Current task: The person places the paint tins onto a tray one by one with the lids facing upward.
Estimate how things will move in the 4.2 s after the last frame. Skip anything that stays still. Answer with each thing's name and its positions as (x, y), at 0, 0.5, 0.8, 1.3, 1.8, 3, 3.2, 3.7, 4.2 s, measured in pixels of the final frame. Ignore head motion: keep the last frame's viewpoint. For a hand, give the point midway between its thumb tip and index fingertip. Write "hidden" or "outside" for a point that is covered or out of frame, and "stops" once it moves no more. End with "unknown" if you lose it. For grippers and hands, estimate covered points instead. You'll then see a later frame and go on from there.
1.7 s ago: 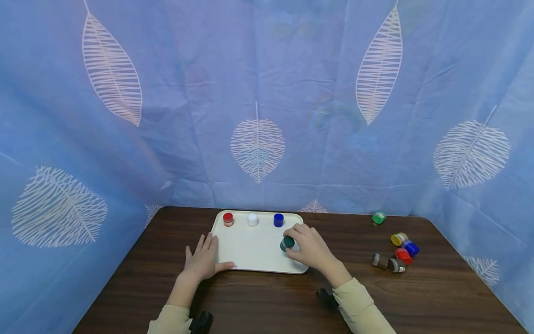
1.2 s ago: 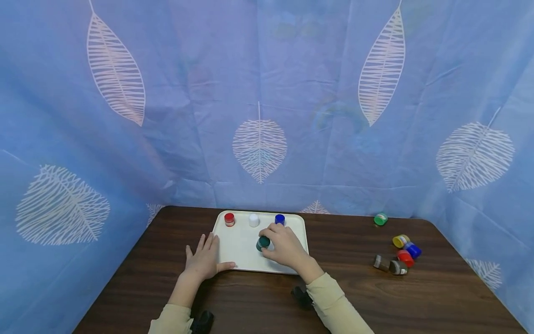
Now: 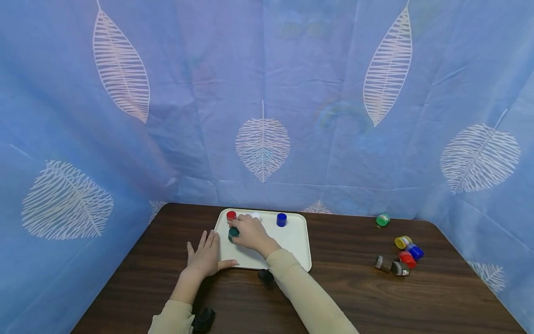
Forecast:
right hand: (237, 232) (233, 232) (231, 230) (231, 228) (242, 227) (296, 244) (306, 247) (332, 251) (360, 251)

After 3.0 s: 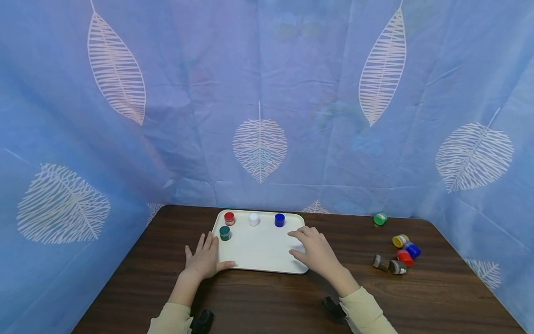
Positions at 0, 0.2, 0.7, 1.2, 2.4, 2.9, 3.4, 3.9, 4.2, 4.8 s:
brown paint tin: (381, 263) (381, 263) (381, 263) hidden (380, 261) (375, 259) (359, 257) (337, 251) (319, 245) (294, 239)
right hand: (294, 244) (304, 247) (330, 250) (358, 250) (382, 262) (377, 263) (363, 259) (340, 253) (321, 247) (297, 241)

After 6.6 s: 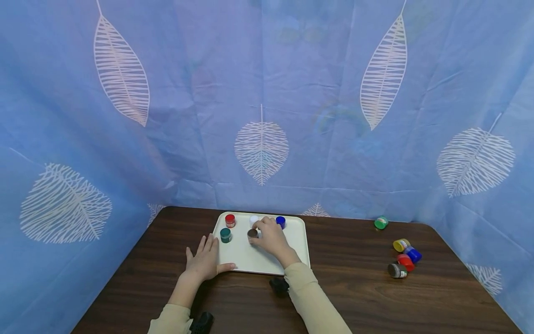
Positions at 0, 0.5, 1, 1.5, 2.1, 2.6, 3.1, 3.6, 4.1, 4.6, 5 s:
right hand: (257, 236) (256, 236) (259, 235) (273, 236) (292, 235) (312, 234) (338, 234) (361, 241) (384, 250) (396, 263) (402, 269)

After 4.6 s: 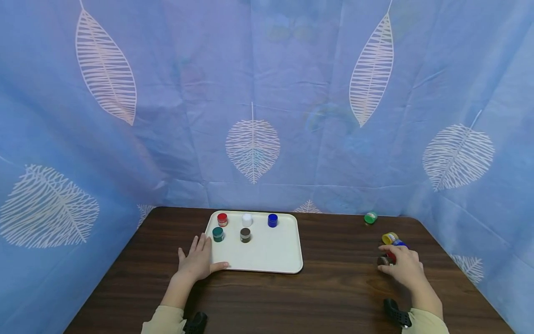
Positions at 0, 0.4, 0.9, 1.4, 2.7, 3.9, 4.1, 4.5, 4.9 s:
brown paint tin: (384, 263) (386, 264) (382, 262) (373, 257) (325, 244) (285, 238) (281, 238) (276, 237) (274, 236)
right hand: (386, 256) (391, 262) (385, 262) (376, 258) (329, 244) (289, 239) (286, 238) (280, 237) (278, 236)

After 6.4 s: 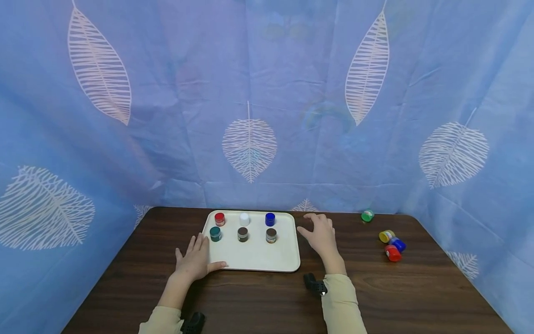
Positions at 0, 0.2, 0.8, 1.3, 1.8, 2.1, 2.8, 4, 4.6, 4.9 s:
bright red paint tin: (393, 253) (393, 253) (393, 253) (394, 252) (394, 250) (393, 250) (390, 252) (371, 238) (357, 226) (343, 222)
right hand: (307, 223) (318, 222) (354, 225) (375, 232) (396, 241) (398, 246) (395, 250) (377, 237) (362, 225) (349, 221)

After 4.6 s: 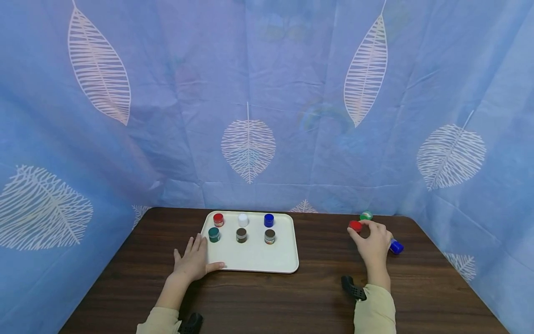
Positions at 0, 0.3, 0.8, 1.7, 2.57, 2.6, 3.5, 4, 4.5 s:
bright red paint tin: (355, 227) (342, 223) (316, 220) (268, 233) (229, 246) (228, 247) (215, 250) stops
right hand: (360, 226) (348, 222) (320, 219) (272, 232) (234, 245) (232, 246) (219, 249) stops

